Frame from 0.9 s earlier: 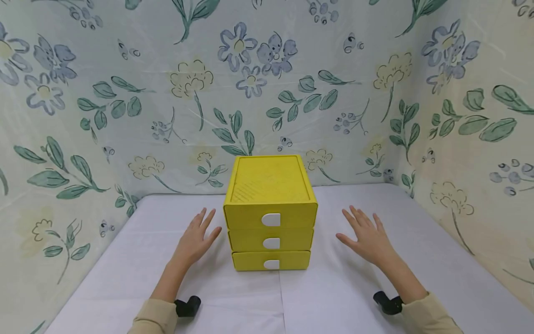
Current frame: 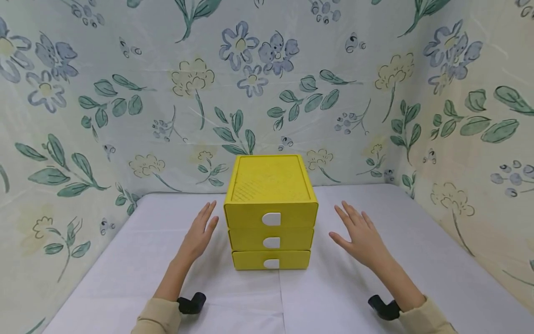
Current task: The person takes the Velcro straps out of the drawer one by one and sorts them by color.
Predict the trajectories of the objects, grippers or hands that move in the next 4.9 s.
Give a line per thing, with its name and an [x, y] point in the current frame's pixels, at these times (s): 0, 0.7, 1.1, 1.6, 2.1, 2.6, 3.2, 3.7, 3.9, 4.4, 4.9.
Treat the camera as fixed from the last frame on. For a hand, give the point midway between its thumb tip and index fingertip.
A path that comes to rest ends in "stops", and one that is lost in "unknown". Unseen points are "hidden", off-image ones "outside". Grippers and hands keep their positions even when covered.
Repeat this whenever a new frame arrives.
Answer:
left hand: [219, 209] [219, 202] [219, 198] [225, 193] [226, 191] [229, 190] stops
right hand: [337, 222] [333, 218] [331, 217] [323, 217] [309, 222] [294, 226] [276, 229] [271, 227] [272, 226] stops

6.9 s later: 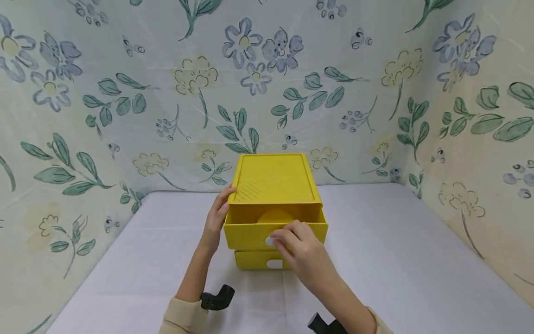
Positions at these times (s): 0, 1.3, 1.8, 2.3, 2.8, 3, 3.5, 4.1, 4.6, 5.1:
yellow plastic drawer with white handle: [275, 237] [276, 256] stops
right hand: [277, 244] [277, 267] [275, 269] [275, 269] [277, 272] [277, 270] [285, 251] [286, 233] [283, 240] [281, 248]

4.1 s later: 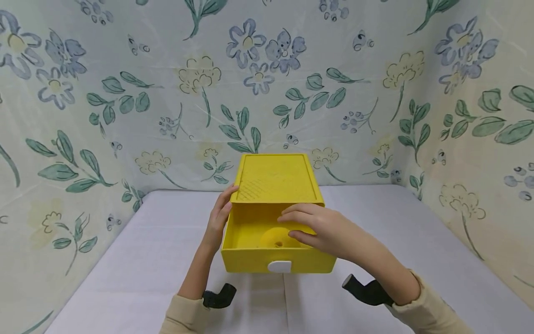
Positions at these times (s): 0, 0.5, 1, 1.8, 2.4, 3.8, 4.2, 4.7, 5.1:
yellow Velcro strap roll: [279, 239] [279, 239] [279, 239] [278, 241] [280, 241] [299, 225] [305, 219] [315, 213] [324, 207]
right hand: [289, 232] [286, 239] [284, 247] [280, 249] [280, 250] [300, 232] [305, 226] [314, 220] [324, 215]

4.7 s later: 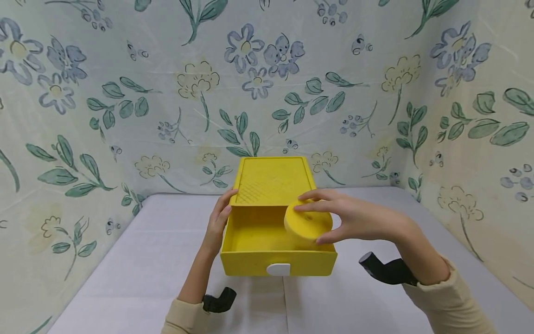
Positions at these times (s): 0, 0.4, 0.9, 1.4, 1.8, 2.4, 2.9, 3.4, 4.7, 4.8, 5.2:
yellow Velcro strap roll: [308, 222] [317, 216] [331, 209] [340, 204] [342, 201] [347, 201] [345, 206] [341, 216] [340, 233] stops
right hand: [309, 228] [319, 223] [335, 215] [343, 209] [345, 205] [349, 204] [347, 207] [343, 216] [341, 235] stops

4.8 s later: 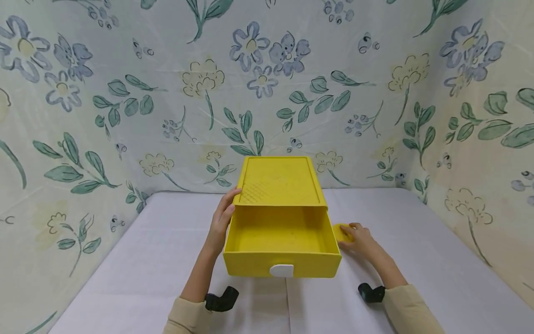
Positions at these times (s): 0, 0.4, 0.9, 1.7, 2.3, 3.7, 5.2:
right hand: [345, 236] [346, 237] [343, 236] [340, 236] [339, 238] [338, 259] [317, 262]

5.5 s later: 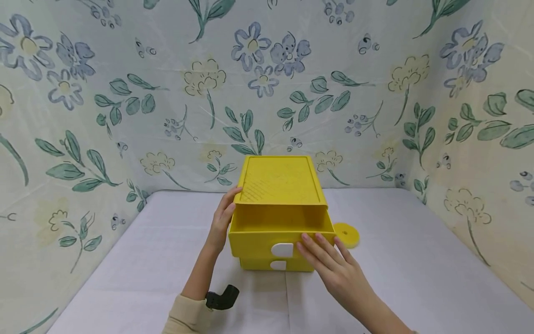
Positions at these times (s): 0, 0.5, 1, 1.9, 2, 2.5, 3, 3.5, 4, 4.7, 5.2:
yellow plastic drawer with white handle: [282, 244] [281, 233] [281, 225] [281, 219] stops
right hand: [315, 253] [314, 241] [310, 234] [308, 227] [308, 226] [307, 226] [300, 233] [289, 245] [284, 250] [281, 246] [282, 246]

